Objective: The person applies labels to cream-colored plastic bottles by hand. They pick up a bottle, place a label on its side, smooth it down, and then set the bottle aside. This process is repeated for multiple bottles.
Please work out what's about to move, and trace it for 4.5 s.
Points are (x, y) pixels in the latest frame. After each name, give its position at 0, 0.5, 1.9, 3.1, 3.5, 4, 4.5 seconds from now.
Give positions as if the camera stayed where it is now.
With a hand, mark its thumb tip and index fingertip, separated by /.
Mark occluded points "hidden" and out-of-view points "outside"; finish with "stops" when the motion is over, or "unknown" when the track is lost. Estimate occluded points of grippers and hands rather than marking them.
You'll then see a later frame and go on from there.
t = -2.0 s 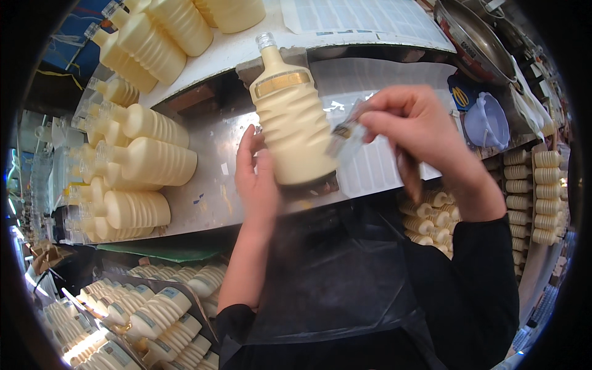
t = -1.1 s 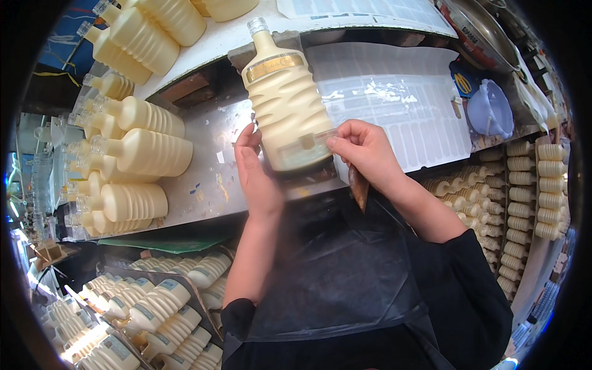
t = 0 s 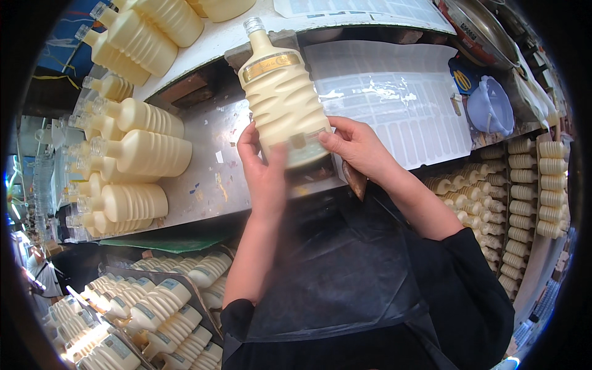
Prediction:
translucent label with gold crest: (302, 147) (301, 147) (301, 147) (298, 147) (298, 149) (311, 148) (314, 149)
flat brown scraper card: (354, 179) (356, 176) (356, 176) (323, 144) (365, 136) (342, 164) (337, 174)
left hand: (281, 140)/(257, 124) (278, 142)/(255, 122) (285, 144)/(255, 122) (284, 144)/(251, 123) (284, 147)/(243, 127) (303, 146)/(295, 129) (301, 145)/(315, 125)
right hand: (318, 136)/(313, 125) (320, 134)/(314, 123) (324, 130)/(312, 123) (327, 142)/(328, 123) (360, 115)/(353, 113) (329, 138)/(324, 129) (327, 141)/(322, 132)

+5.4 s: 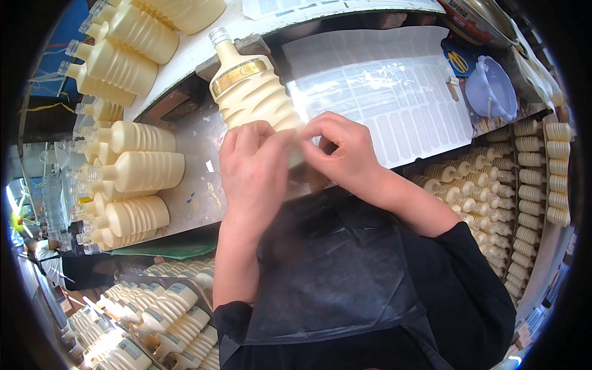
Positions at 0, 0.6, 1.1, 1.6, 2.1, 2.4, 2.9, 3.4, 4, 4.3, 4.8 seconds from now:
flat brown scraper card: (319, 172) (321, 188) (347, 180) (340, 185) (505, 108) (506, 111) (380, 188) (348, 140) (320, 137) (342, 142) (337, 173)
left hand: (278, 151)/(290, 136) (280, 151)/(284, 145) (281, 150)/(284, 145) (282, 152)/(283, 145) (277, 155)/(279, 135) (278, 153)/(279, 132) (277, 150)/(279, 129) (263, 153)/(252, 128) (272, 155)/(235, 131) (242, 158)/(235, 138) (246, 157)/(244, 135)
right hand: (305, 141)/(305, 135) (300, 155)/(300, 147) (322, 137)/(323, 144) (318, 147)/(319, 145) (509, 77)/(510, 80) (497, 93)/(497, 87) (344, 160)/(341, 125) (336, 105)/(324, 111) (324, 127)/(326, 105) (324, 114)/(316, 111) (298, 137)/(298, 116)

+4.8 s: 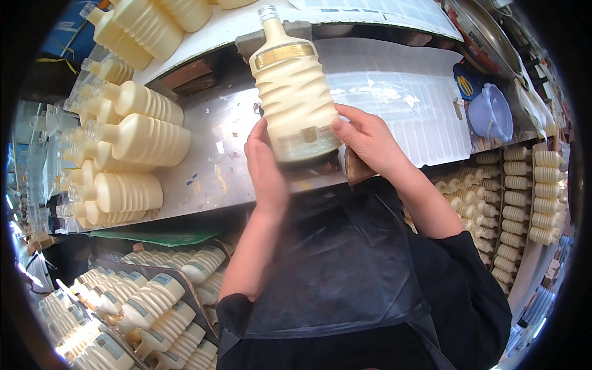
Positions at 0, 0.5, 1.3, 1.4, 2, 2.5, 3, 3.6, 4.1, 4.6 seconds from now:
flat brown scraper card: (357, 167) (369, 162) (360, 164) (359, 165) (328, 127) (291, 194) (368, 167) (356, 171) (356, 169) (317, 131)
left hand: (269, 140)/(265, 118) (314, 159)/(274, 124) (291, 142)/(270, 122) (289, 141)/(270, 122) (268, 137)/(272, 122) (262, 142)/(269, 122) (308, 159)/(262, 123) (265, 137)/(265, 115) (267, 136)/(264, 117) (270, 139)/(262, 121)
right hand: (327, 127)/(324, 108) (344, 114)/(331, 108) (328, 134)/(330, 111) (327, 133)/(328, 112) (343, 135)/(331, 128) (321, 180)/(305, 178) (343, 119)/(328, 115) (328, 126)/(323, 113) (338, 123)/(331, 115) (333, 148)/(325, 135)

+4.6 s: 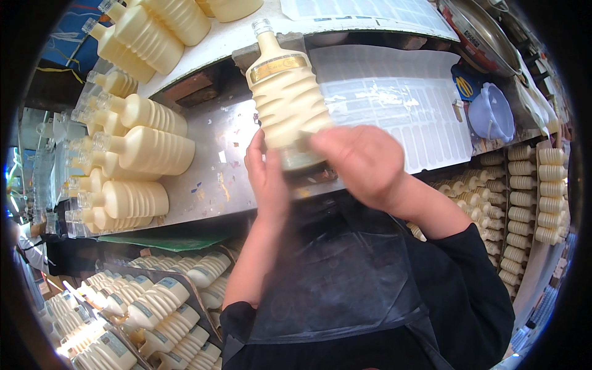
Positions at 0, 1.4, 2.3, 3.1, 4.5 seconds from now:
translucent label with gold crest: (299, 154) (296, 151) (318, 142) (297, 150) (297, 151)
flat brown scraper card: (309, 141) (347, 126) hidden (339, 156) (352, 135)
left hand: (269, 148)/(261, 131) (294, 166)/(256, 136) (301, 153)/(275, 129) (302, 167)/(260, 135) (240, 150)/(253, 129)
right hand: (326, 156)/(316, 144) (347, 133)/(355, 110) (329, 187)/(322, 177) (342, 146)/(346, 130) (359, 126)/(355, 110)

